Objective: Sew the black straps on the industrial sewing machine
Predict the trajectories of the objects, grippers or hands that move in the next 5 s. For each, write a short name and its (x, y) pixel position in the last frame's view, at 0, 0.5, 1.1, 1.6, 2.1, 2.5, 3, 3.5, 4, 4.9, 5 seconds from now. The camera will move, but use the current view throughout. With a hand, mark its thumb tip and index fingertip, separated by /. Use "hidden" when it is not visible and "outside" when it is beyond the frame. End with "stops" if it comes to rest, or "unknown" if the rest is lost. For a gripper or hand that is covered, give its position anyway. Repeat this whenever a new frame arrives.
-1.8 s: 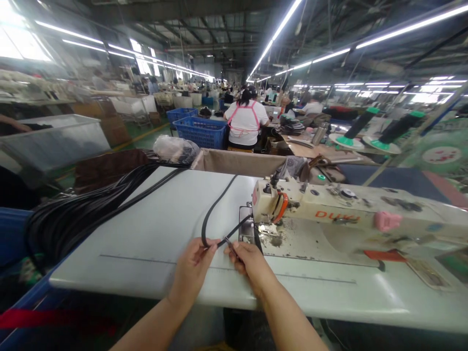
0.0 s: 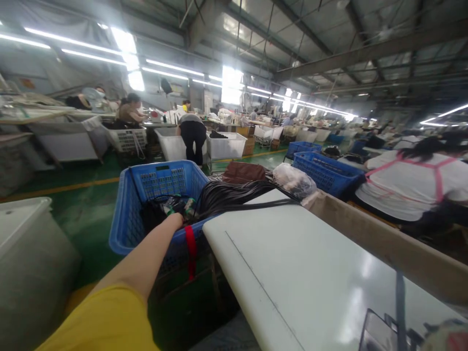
black strap: hidden hidden outside outside outside outside (416, 339) (423, 312) (430, 310) (388, 293) (385, 292)
left hand: (191, 220)/(186, 219) (188, 219)/(184, 219) (262, 252)/(271, 251) outside outside outside outside outside outside unknown

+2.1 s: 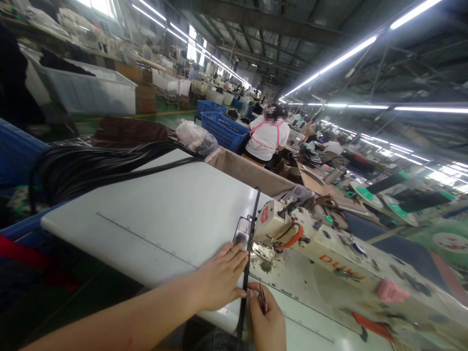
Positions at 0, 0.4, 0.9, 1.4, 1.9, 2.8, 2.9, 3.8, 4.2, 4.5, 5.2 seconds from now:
black strap: (248, 258) (251, 238) (255, 219) (260, 204) (263, 202) (249, 202) (248, 202) (236, 209) (239, 217) (240, 226) (213, 252)
small thread snips: (263, 300) (265, 300) (264, 302) (264, 302) (263, 304) (263, 308) (263, 308) (262, 309) (262, 307) (264, 310) outside
left hand: (249, 294)/(249, 257) (248, 292)/(249, 257) (247, 291)/(248, 259) (247, 278)/(249, 253) (246, 269)/(248, 249) unknown
right hand: (249, 288)/(246, 288) (252, 287)/(249, 291) (252, 289)/(248, 293) (252, 290)/(247, 296) (253, 292)/(247, 296) (254, 295)/(247, 298) (253, 295)/(247, 297) (254, 295)/(247, 297) (254, 296)/(247, 296) (257, 297)/(249, 297) outside

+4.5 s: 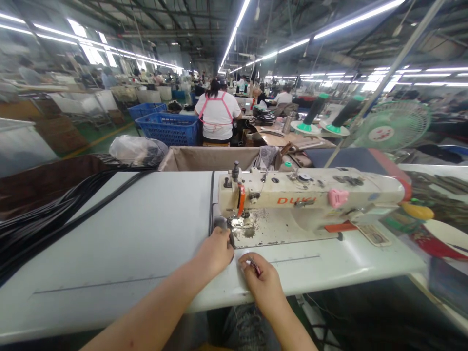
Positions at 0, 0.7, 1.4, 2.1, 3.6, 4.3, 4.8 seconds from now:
black strap: (211, 213) (189, 250) (166, 256) (230, 286) (235, 287) (237, 294) (236, 282)
black strap: hidden hidden hidden (350, 328) (329, 319) (361, 308) (415, 298)
small thread snips: (254, 268) (326, 306) outside outside (343, 335) (378, 327) outside
left hand: (226, 245)/(230, 237) (232, 264)/(234, 251) (230, 266)/(231, 261) (235, 268)/(235, 256) (231, 266)/(234, 253) (232, 262)/(234, 248) (234, 261)/(235, 248)
right hand: (244, 263)/(240, 266) (315, 295)/(299, 296) (414, 341)/(400, 338) (373, 323)/(363, 326) (330, 315)/(324, 318) (357, 297)/(344, 295) (397, 302)/(384, 295)

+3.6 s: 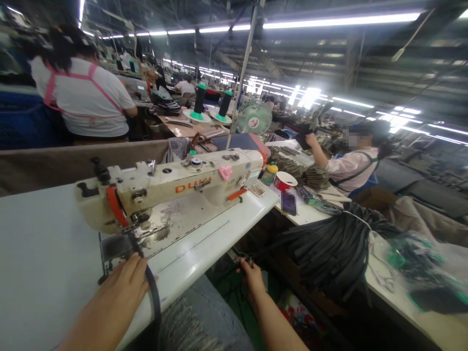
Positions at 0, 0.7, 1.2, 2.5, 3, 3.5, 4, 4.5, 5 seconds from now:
black strap: (154, 295) (156, 301) (152, 290) (129, 235) (103, 188) (104, 184) (114, 180) hidden hidden
black strap: (242, 258) (250, 239) (261, 218) hidden hidden (171, 269) (146, 270) (143, 265) (144, 262)
small thread snips: (250, 262) (258, 245) (275, 238) hidden hidden (192, 277) (164, 275) stops
left hand: (142, 279)/(146, 263) (143, 273)/(143, 258) (143, 272)/(143, 258) (136, 271)/(145, 255) (131, 262)/(140, 244) (124, 259)/(136, 243) (130, 219)/(128, 203) (134, 217)/(127, 201) (126, 215)/(130, 204)
right hand: (241, 255)/(240, 260) (246, 234)/(243, 237) (255, 225)/(252, 224) unknown

